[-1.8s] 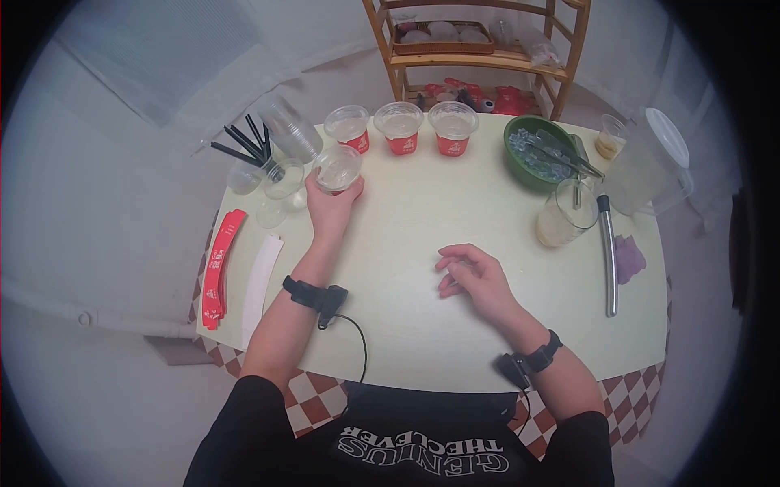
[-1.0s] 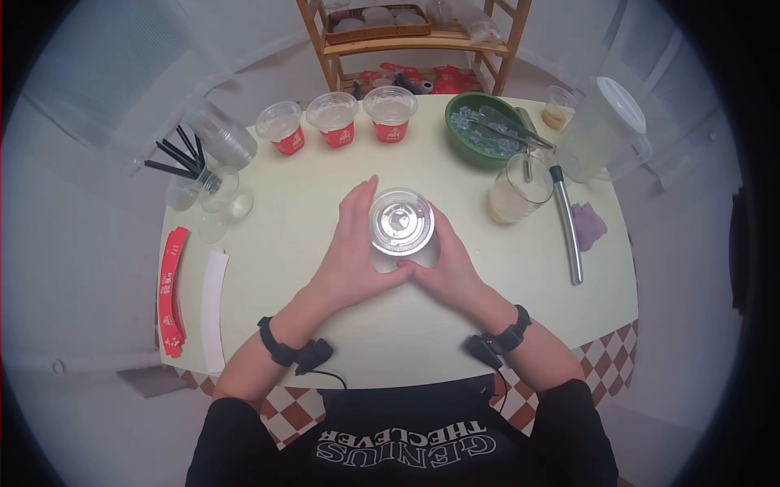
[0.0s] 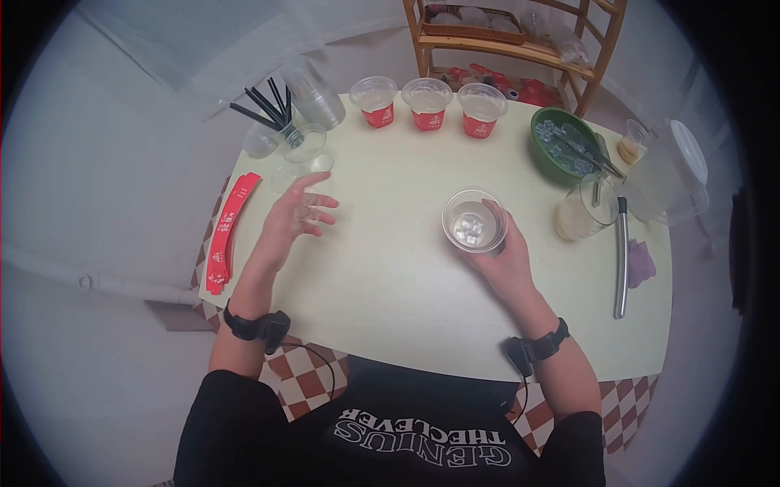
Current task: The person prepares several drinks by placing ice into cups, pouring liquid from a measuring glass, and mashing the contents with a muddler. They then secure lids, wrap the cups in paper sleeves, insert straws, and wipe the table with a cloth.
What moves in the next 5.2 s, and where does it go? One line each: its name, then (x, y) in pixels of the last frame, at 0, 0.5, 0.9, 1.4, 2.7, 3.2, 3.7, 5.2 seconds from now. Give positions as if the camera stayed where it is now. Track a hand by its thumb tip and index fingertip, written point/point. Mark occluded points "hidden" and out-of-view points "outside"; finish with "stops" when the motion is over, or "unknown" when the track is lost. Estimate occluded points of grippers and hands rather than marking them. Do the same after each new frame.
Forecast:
clear plastic cup: (473, 223) (473, 223) (474, 224) (475, 223) (467, 225) (461, 216) (457, 209) (467, 213)
clear plastic lid: (305, 212) (282, 171) (289, 173) stops
metal tongs: (587, 153) (587, 153) (587, 153) (587, 153) (595, 134) (514, 208) (466, 212) (491, 217)
clear ice cubes: (469, 228) (469, 229) (468, 230) (472, 229) (455, 219) (450, 212) stops
left hand: (301, 182)/(330, 175) (304, 179)/(278, 145) (302, 182)/(287, 154) (360, 236)/(354, 217) (470, 234)/(458, 189) (469, 238)/(451, 180) (467, 225)/(447, 182) (473, 239)/(458, 185)
right hand: (462, 248)/(484, 202) (462, 248)/(483, 202) (461, 248)/(483, 204) (459, 254)/(498, 192) (608, 156)/(607, 134) (539, 237)/(527, 192) (484, 234)/(488, 215) (516, 232)/(507, 204)

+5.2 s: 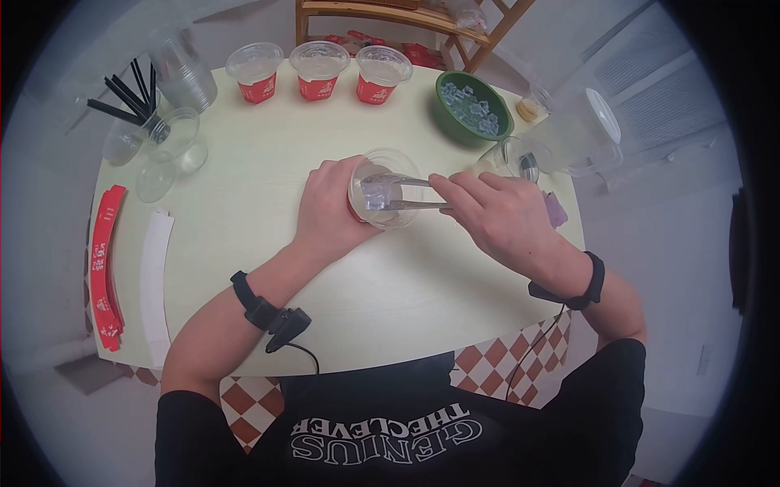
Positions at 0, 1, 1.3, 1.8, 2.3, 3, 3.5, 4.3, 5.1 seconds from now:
clear plastic cup: (383, 190) (384, 189) (379, 181) (376, 181) (372, 180) (367, 179) (404, 181) (521, 132) (521, 133)
red paper cup sleeve: (356, 213) (356, 211) (363, 210) (364, 208) (360, 207) (357, 207) (385, 211) (501, 133) (509, 118)
metal tongs: (418, 194) (429, 200) (501, 115) (496, 105) (483, 112) (490, 120) stops
clear ice cubes: (377, 194) (383, 198) (468, 98) hidden hidden hidden hidden hidden hidden
left hand: (391, 218)/(370, 160) (390, 223)/(372, 168) (389, 217)/(363, 167) (391, 218)/(360, 166) (390, 214)/(361, 163) (386, 213)/(360, 161) (412, 217)/(397, 154) (499, 152)/(533, 107) (491, 143)/(542, 115)
right hand: (453, 207)/(443, 178) (464, 218)/(455, 186) (521, 133)/(522, 110) (507, 121)/(509, 106) (514, 124)/(510, 104) (587, 463)/(592, 435) (619, 462)/(606, 444) (704, 358)/(698, 366) (676, 385)/(666, 399)

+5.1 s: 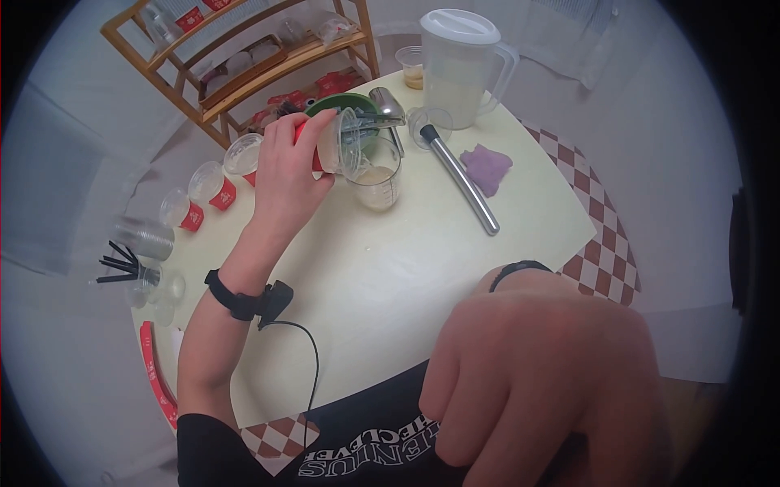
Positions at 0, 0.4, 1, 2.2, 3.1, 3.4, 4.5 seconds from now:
clear plastic cup: (334, 142) (344, 139) (361, 140) (302, 168) (127, 277) (145, 287) (159, 279)
red paper cup sleeve: (310, 142) (323, 128) (344, 126) (300, 200) (238, 265) (239, 262) (243, 250)
left hand: (321, 171)/(332, 113) (320, 159)/(350, 110) (331, 147)/(368, 116) (329, 201)/(287, 156) (242, 253)/(239, 238) (241, 249)/(239, 226) (241, 243)/(232, 229)
right hand: (546, 484)/(560, 486) outside (594, 442)/(607, 459) (305, 182)/(289, 112) (133, 295)/(109, 253) (148, 304)/(125, 262) (197, 254)/(176, 242)

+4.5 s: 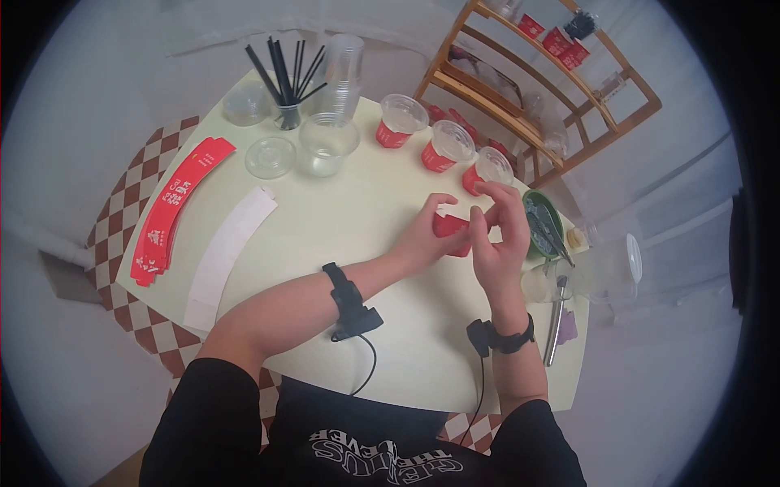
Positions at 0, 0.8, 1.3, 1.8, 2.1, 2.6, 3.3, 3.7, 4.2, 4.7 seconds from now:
red paper cup sleeve: (452, 233) (520, 267) (528, 247) (558, 203) (561, 217) (514, 242) (349, 213) (247, 233) (239, 245) (248, 259)
left hand: (468, 233)/(455, 206) (490, 298)/(504, 244) (493, 259)/(499, 213) (430, 123)/(456, 131) (441, 141)/(446, 139) (461, 240)/(482, 205) (337, 240)/(312, 221) (257, 245)/(215, 214) (242, 252)/(217, 220) (268, 248)/(269, 195)
right hand: (473, 213)/(480, 186) (515, 255)/(508, 257) (538, 238)/(521, 236) (572, 232)/(556, 216) (584, 232)/(568, 227) (538, 239)/(531, 258) (622, 278)/(607, 278) (619, 277)/(603, 280) stops

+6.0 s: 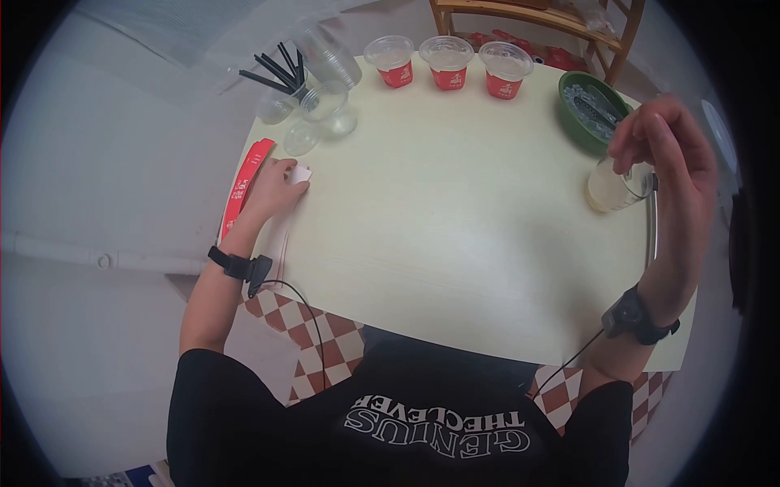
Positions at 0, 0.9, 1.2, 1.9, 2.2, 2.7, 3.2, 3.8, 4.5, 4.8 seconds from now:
clear plastic cup: (505, 69) (505, 69) (505, 69) (525, 106) (512, 127) (490, 141) (475, 141) stops
clear plastic lid: (506, 57) (506, 57) (506, 57) (527, 95) (512, 117) (484, 133) (398, 104) (292, 131) (306, 129) (296, 133)
red paper cup sleeve: (502, 86) (502, 86) (502, 86) (516, 131) (507, 138) (491, 152) (472, 167) (475, 168) stops
left hand: (306, 185)/(292, 163) (387, 150)/(386, 130) (486, 86)/(477, 41) (535, 121)/(539, 88) (524, 139)/(523, 101) (503, 149)/(494, 111) (411, 78)/(420, 75) (304, 145)/(283, 115) (327, 141)/(305, 115) (314, 140)/(302, 128)
right hand: (649, 114)/(630, 129) (620, 125)/(609, 130) (599, 203)/(592, 163) (567, 221)/(560, 181) (528, 179)/(539, 158) (472, 163)/(480, 124) (462, 167)/(480, 127) stops

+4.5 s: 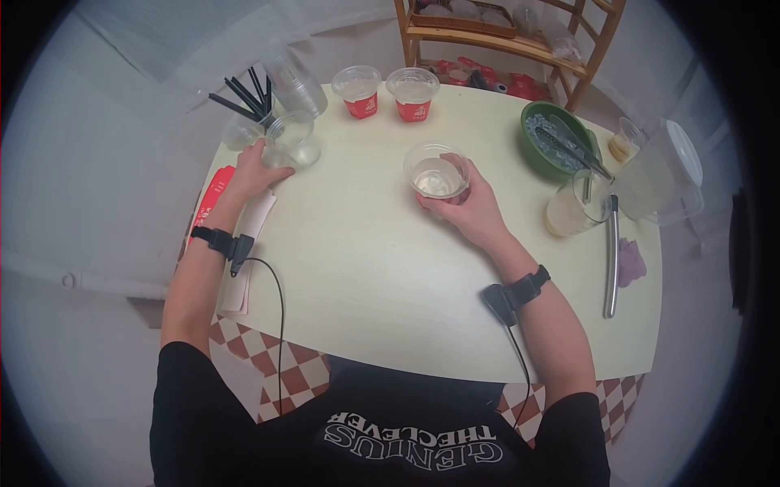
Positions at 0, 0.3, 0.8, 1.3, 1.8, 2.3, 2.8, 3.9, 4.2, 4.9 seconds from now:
metal tongs: (573, 147) (573, 147) (573, 147) (573, 147) (573, 147) (568, 145) (566, 98) (428, 176) (431, 178) (449, 182)
clear plastic cup: (438, 174) (438, 174) (438, 173) (440, 175) (438, 176) (440, 191) (428, 178) stops
red paper cup sleeve: (439, 200) (441, 199) (441, 199) (434, 201) (428, 199) hidden hidden (406, 171) (406, 173) (409, 176)
left hand: (291, 171)/(270, 143) (278, 169)/(266, 156) (277, 170)/(266, 159) (385, 211)/(378, 182) (443, 211)/(431, 159) (445, 208)/(440, 158) (442, 201)/(423, 150) (437, 189)/(418, 150) (437, 190)/(419, 150) (442, 199)/(424, 149)
right hand: (425, 201)/(441, 159) (425, 203)/(441, 160) (424, 201)/(442, 159) (439, 191)/(469, 141) (583, 116)/(583, 107) (577, 163)/(575, 136) (585, 124)/(583, 101) (450, 195)/(460, 182) (453, 195)/(464, 184) (474, 200)/(483, 190)

